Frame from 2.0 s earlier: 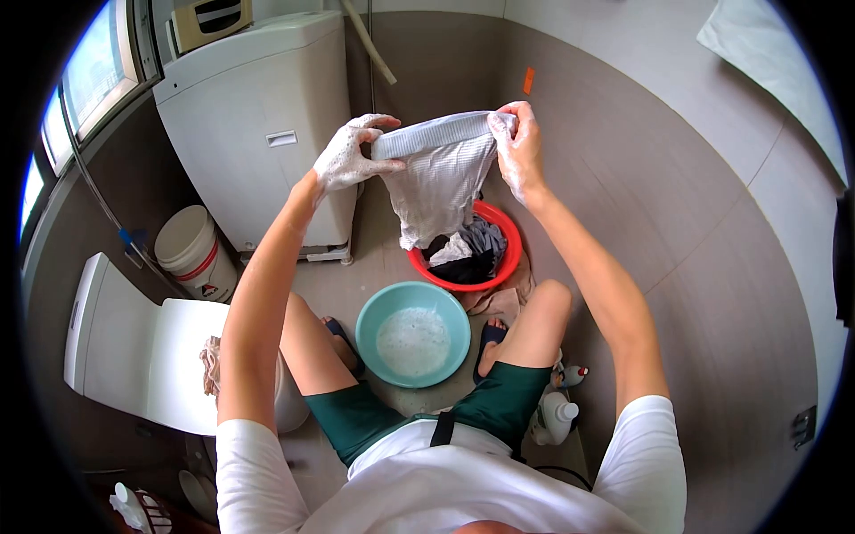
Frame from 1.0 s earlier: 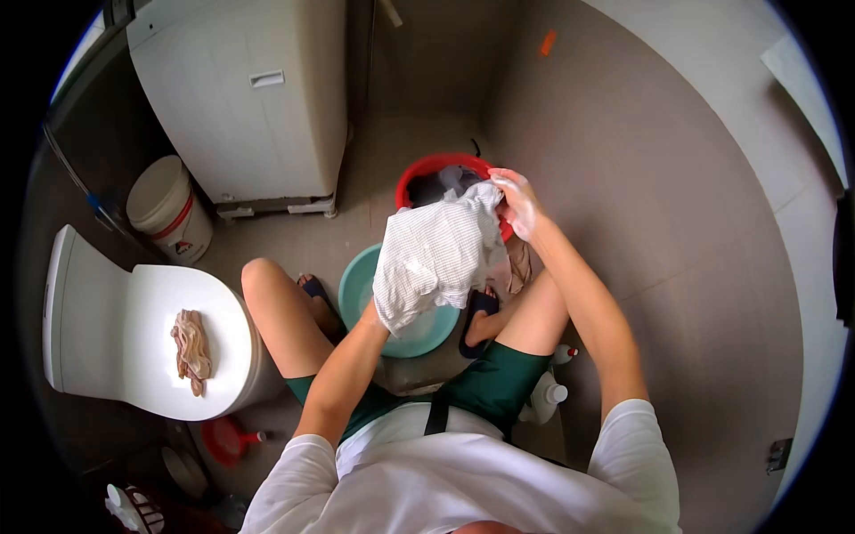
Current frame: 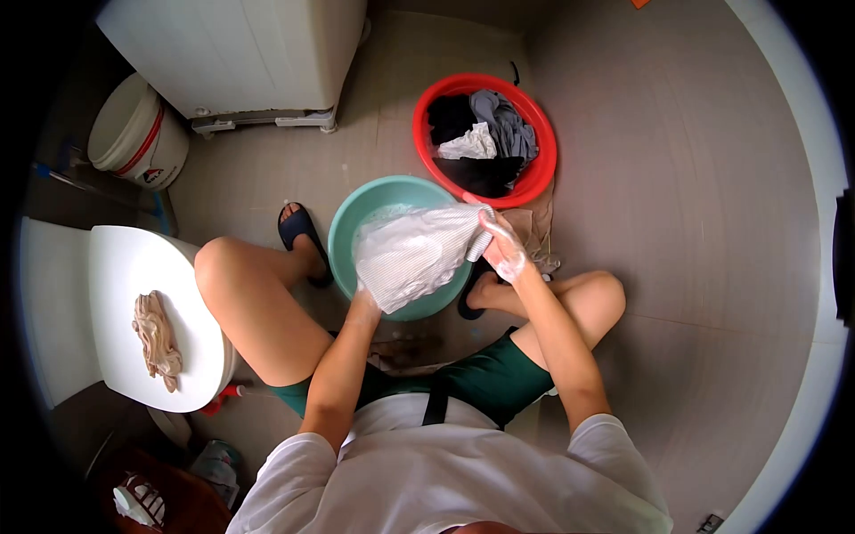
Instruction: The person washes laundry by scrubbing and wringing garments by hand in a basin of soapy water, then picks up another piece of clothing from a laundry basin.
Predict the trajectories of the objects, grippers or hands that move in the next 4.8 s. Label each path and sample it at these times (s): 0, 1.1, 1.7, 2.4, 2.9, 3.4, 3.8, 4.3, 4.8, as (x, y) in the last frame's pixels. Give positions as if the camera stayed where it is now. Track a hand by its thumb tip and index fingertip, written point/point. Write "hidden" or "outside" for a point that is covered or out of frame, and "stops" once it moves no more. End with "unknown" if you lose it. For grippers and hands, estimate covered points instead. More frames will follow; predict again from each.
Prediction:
grey striped underwear: (414, 251) (419, 271) (401, 269) (429, 255) (396, 272) (418, 264) (404, 260) (421, 230) (450, 251)
left hand: (405, 244)/(422, 228) (389, 248)/(419, 243) (386, 246)/(412, 238) (403, 217)/(434, 222) (382, 237)/(402, 227) (396, 239)/(412, 243) (386, 240)/(399, 237) (388, 225)/(397, 215) (380, 235)/(383, 229)
right hand: (482, 213)/(466, 202) (406, 253)/(410, 256) (405, 254)/(411, 259) (446, 225)/(432, 220) (389, 269)/(398, 255) (409, 233)/(416, 233) (401, 234)/(411, 243) (454, 230)/(450, 226) (491, 257)/(494, 243)

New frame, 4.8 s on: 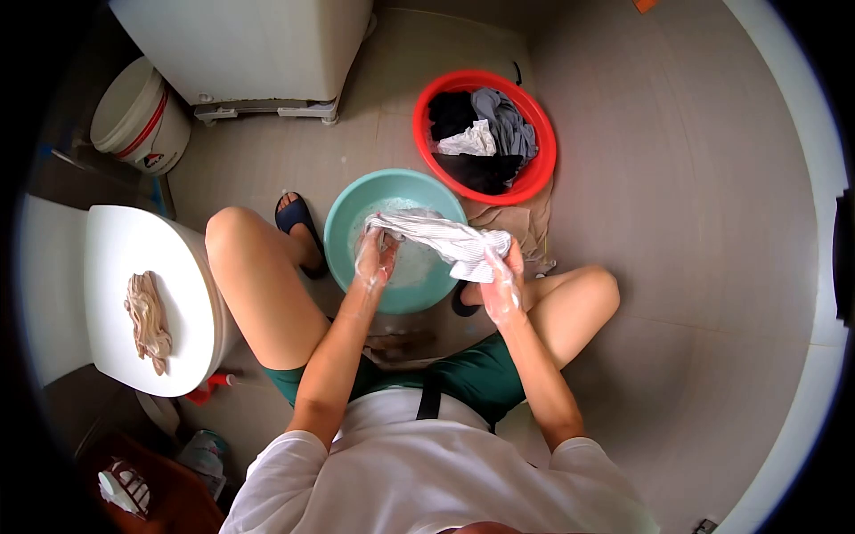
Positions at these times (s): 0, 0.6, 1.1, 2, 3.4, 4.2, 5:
grey striped underwear: (446, 242) (453, 231) (427, 241) (75, 210) (118, 257) stops
teal plastic basin: (397, 242) (397, 242) (397, 242) (397, 242) (397, 242) (397, 242) (342, 168)
red laundry basin: (484, 138) (484, 138) (484, 138) (484, 138) (484, 138) (478, 165) (482, 163)
left hand: (377, 225)/(380, 219) (365, 234)/(398, 234) (373, 209)/(406, 196) unknown
right hand: (487, 248)/(491, 235) (492, 217)/(483, 205) (477, 251)/(443, 255) (457, 253)/(445, 247) (455, 187)/(447, 185) (507, 221)/(517, 226) (471, 195)/(475, 177)

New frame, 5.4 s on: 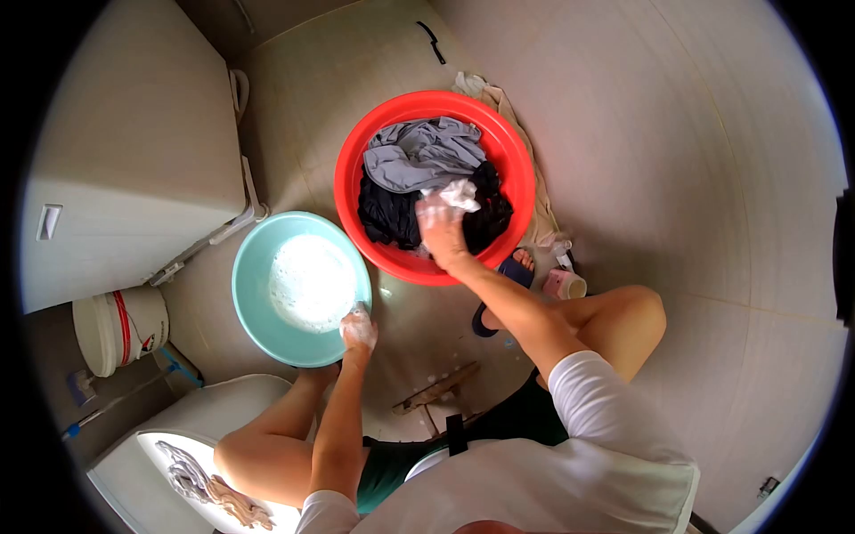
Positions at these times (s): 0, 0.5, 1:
teal plastic basin: (302, 288) (315, 304) (339, 327)
white garment: (454, 199) (454, 217) (486, 212)
left hand: (370, 322)/(360, 309) (396, 331)/(383, 317) (422, 338)/(413, 333)
right hand: (427, 223)/(423, 205) (470, 220)/(473, 208) (505, 196)/(502, 186)

